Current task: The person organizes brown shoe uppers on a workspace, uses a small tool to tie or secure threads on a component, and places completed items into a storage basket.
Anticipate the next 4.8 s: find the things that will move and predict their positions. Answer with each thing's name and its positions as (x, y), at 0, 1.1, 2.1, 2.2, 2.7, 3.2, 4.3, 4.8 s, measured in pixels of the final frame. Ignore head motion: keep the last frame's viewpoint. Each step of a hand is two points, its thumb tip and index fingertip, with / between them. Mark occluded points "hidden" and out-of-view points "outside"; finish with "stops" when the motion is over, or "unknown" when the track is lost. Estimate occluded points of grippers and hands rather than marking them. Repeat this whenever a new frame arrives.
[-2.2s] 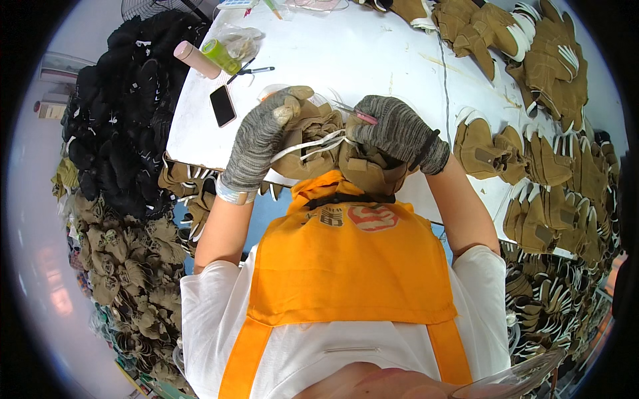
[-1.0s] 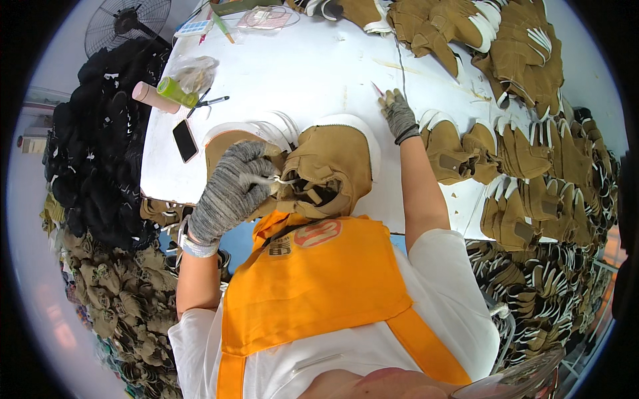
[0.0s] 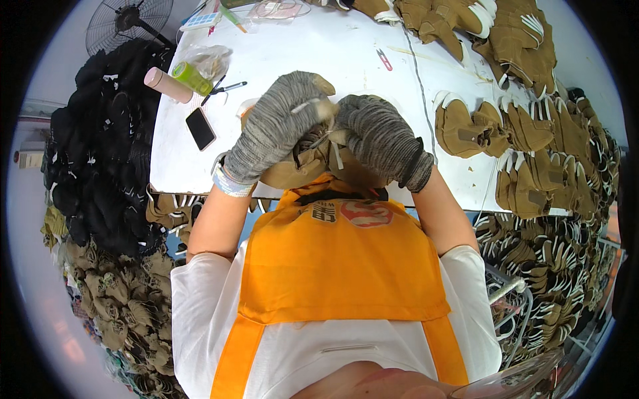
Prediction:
white string: (318, 108) (475, 91) (521, 135) (514, 149) (493, 138) (521, 167) (512, 161) (508, 150)
tall stack of brown shoe uppers: (290, 165) (290, 165) (290, 165) (290, 165) (290, 165) (290, 165) (267, 142) (268, 142)
left hand: (328, 114)/(329, 99) (379, 112)/(389, 93) (480, 23)/(489, 4) (476, 59)/(491, 46) (341, 46)/(345, 31) (205, 133)/(205, 130) (252, 169)/(252, 164) (262, 194)/(264, 191)
right hand: (337, 136)/(340, 121) (613, 131)/(616, 144) (530, 222)/(524, 216) (523, 218)/(518, 212) (473, 197)/(470, 197) (527, 209)/(528, 202) (553, 154)/(546, 141) (520, 161)/(512, 154)

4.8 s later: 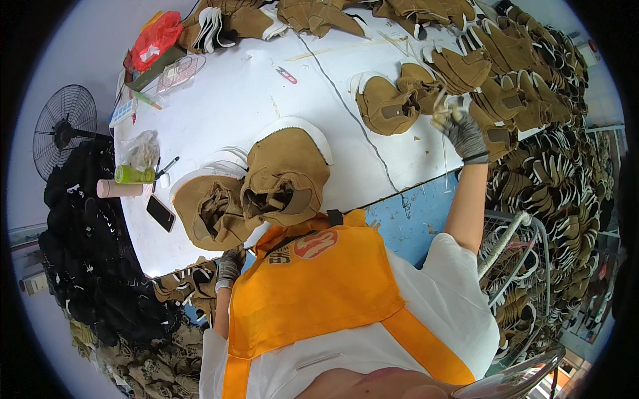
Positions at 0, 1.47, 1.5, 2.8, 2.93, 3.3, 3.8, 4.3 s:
white string: (441, 105) (425, 143) (425, 143) (425, 143) (425, 143) (425, 143) hidden hidden
tall stack of brown shoe uppers: (211, 209) (215, 200) (214, 200) (209, 87) (209, 87) (209, 87) (200, 89) (205, 89)
tall stack of brown shoe uppers: (287, 174) (286, 169) (283, 167) (267, 63) stops
left hand: (235, 247)/(237, 244) (237, 216)/(229, 200) (237, 215)/(229, 199) (184, 123)/(193, 123) (202, 136)/(205, 135) (254, 186)/(259, 181) (225, 92)/(178, 89) (223, 92)/(184, 91)
right hand: (458, 111)/(448, 107) (301, 204)/(288, 182) (300, 203)/(287, 180) (303, 83)/(297, 92) (307, 112)/(301, 118) (323, 158)/(322, 157) (195, 68)/(201, 46) outside

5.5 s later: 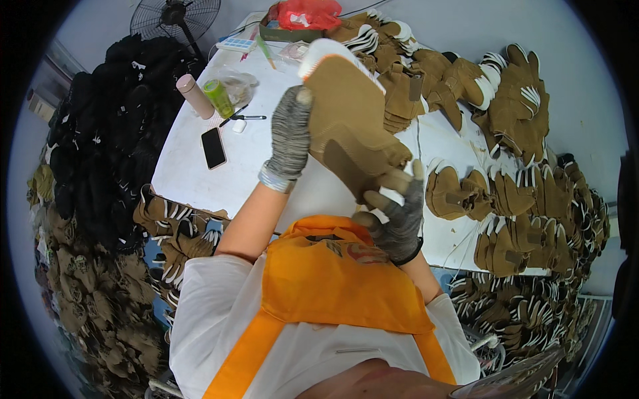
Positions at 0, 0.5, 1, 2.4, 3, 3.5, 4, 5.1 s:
single brown shoe upper: (349, 120) (349, 134) (358, 140) (353, 149) (345, 170) (346, 201) (342, 210) (336, 210)
small stack of brown shoe uppers: (446, 192) (446, 192) (446, 192) (446, 192) (446, 192) (446, 192) (446, 192) (477, 179)
small stack of brown shoe uppers: (476, 194) (476, 194) (476, 194) (476, 194) (476, 194) (476, 194) (476, 194) (507, 197)
left hand: (307, 92)/(319, 94) (287, 107)/(310, 94) (302, 112)/(325, 111) (306, 140)/(326, 135) (308, 154)/(329, 153) (316, 179)/(335, 181) (304, 200)/(321, 200) (302, 189)/(323, 188)
right hand: (363, 205)/(371, 194) (388, 172)/(382, 151) (411, 155)/(388, 145) (397, 142)/(400, 131) (411, 159)/(413, 156) (422, 234)/(424, 233) (411, 220)/(419, 213) (498, 205)/(503, 207)

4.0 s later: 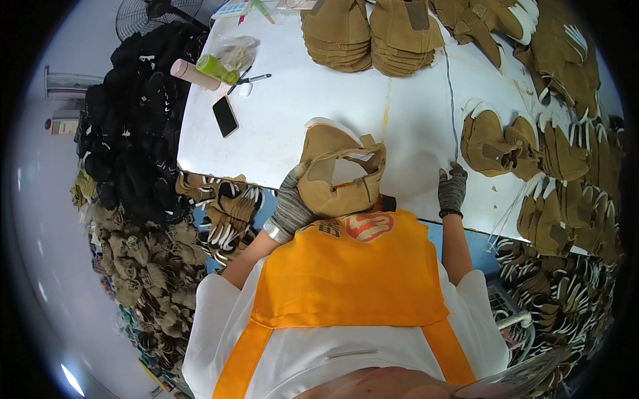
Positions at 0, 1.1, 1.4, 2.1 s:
single brown shoe upper: (339, 172) (336, 170) (321, 130) (334, 143)
small stack of brown shoe uppers: (486, 142) (518, 127) (483, 153) (487, 162)
small stack of brown shoe uppers: (523, 147) (556, 154) (520, 146) (519, 144)
left hand: (293, 166)/(315, 162) (293, 153)/(319, 147) (282, 129)/(302, 120) (301, 136)/(310, 129)
right hand: (443, 172)/(452, 163) (543, 167)/(549, 168) (487, 177)/(498, 175) (440, 67)/(438, 64)

